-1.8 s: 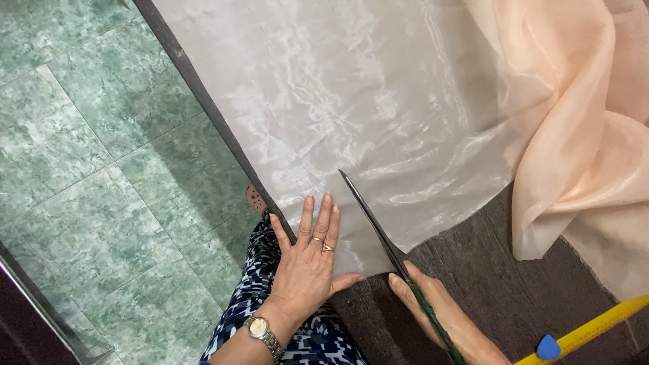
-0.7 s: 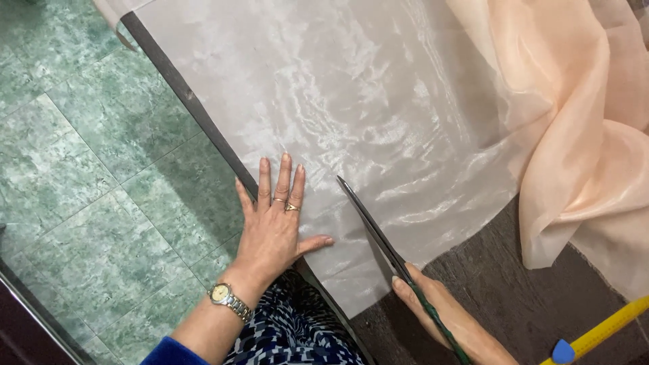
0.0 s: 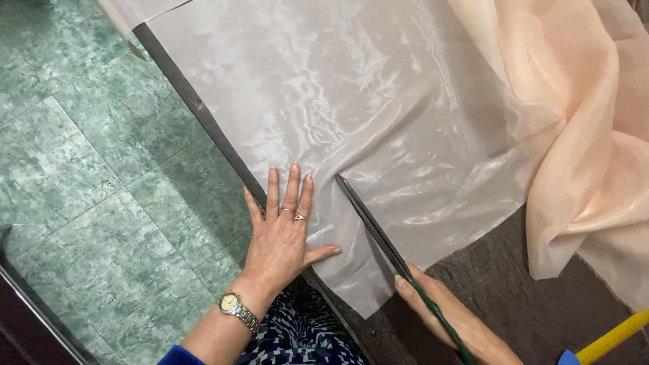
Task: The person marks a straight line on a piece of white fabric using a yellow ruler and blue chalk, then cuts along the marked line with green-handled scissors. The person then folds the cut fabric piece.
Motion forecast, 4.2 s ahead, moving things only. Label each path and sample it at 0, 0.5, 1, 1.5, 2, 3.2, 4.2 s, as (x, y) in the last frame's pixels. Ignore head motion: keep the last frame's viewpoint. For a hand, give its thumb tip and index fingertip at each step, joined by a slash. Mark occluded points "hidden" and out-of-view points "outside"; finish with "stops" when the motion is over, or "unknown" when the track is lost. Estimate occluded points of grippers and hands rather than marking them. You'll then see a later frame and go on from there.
green-handled scissors: (402, 267) (393, 259) (390, 258) (391, 258) (383, 247) (370, 227) (364, 213)
left hand: (342, 254)/(309, 177) (342, 254)/(309, 177) (341, 254)/(308, 177) (341, 254)/(308, 177) (341, 255)/(306, 176) (342, 258)/(302, 178) (302, 187)/(264, 103)
right hand: (392, 277)/(381, 257) (384, 266)/(368, 246) (378, 267)/(367, 257) (380, 268)/(370, 270) (370, 255)/(358, 248) (359, 233)/(349, 229) (351, 216)/(341, 216)

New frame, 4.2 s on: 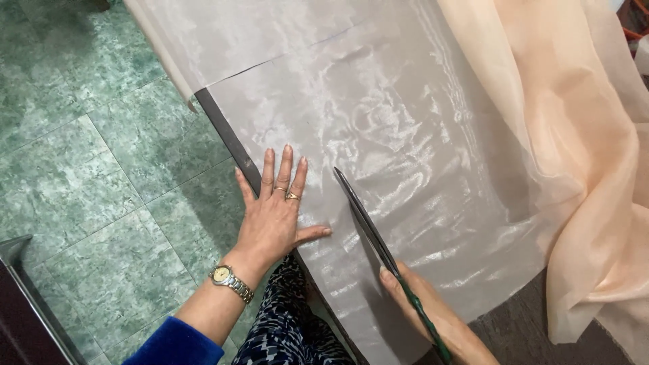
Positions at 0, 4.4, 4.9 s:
green-handled scissors: (391, 267) (355, 199) (355, 196)
left hand: (330, 234)/(303, 158) (320, 203)/(276, 124) (320, 203)/(277, 123)
right hand: (381, 272)/(367, 266) (344, 204)/(333, 207) (378, 208)/(339, 199)

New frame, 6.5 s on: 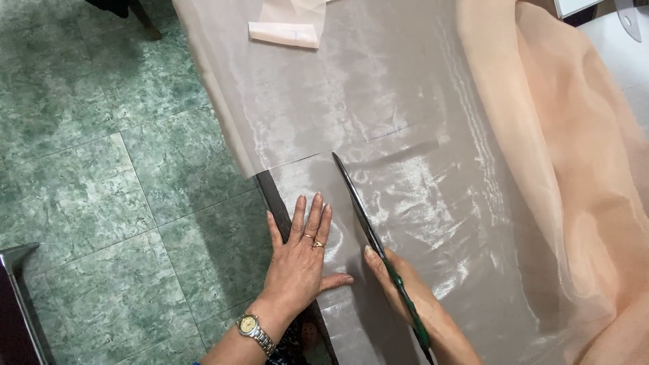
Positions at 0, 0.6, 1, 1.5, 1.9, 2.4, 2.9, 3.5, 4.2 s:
green-handled scissors: (380, 253) (381, 251) (407, 287) outside outside outside stops
blue tailor's chalk: hidden hidden hidden outside outside outside outside outside (400, 197)
sheer fabric strip: hidden (334, 277) (334, 277) (334, 277) (334, 277) (334, 277) (355, 315) (362, 290) (345, 281)
left hand: (353, 281)/(329, 207) (354, 281)/(331, 208) (359, 284)/(338, 212) (367, 271)/(348, 205) outside outside outside (407, 238)/(405, 238) (361, 184)/(377, 178)
right hand: (364, 251)/(360, 250) (365, 247)/(378, 243) (415, 302)/(396, 294) outside outside outside outside outside (392, 200)/(400, 197)

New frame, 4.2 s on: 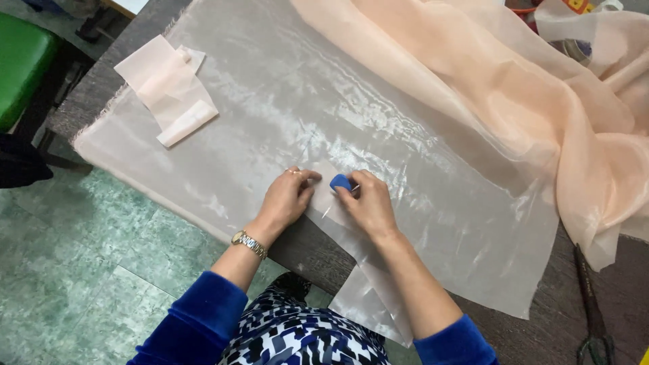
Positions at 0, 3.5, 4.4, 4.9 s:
blue tailor's chalk: (341, 184) (604, 297) (612, 297) (612, 297)
large sheer peach-white fabric: (426, 142) (426, 142) (409, 141) (404, 141)
sheer fabric strip: (360, 259) hidden (190, 113) (190, 113)
right hand: (337, 190)/(342, 183) (604, 297)/(614, 302) (542, 222)/(551, 232) (538, 262)/(538, 270)

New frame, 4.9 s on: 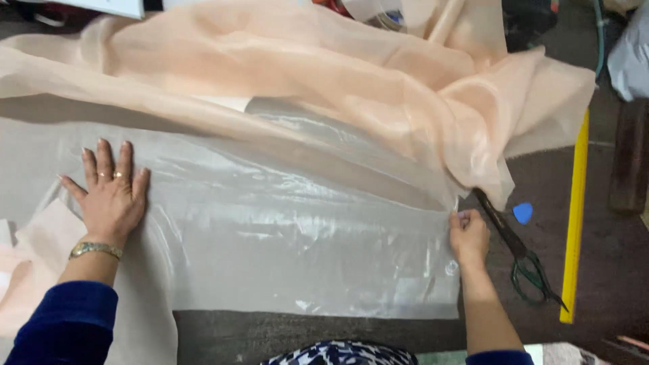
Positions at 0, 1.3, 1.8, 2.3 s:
large sheer peach-white fabric: (294, 157) (282, 167) (276, 145) (276, 145)
left hand: (145, 173)/(126, 146) (104, 281)/(79, 251) unknown
right hand: (454, 215)/(458, 220) (448, 244)/(449, 229) (551, 252)/(554, 247) (571, 245)/(588, 241)

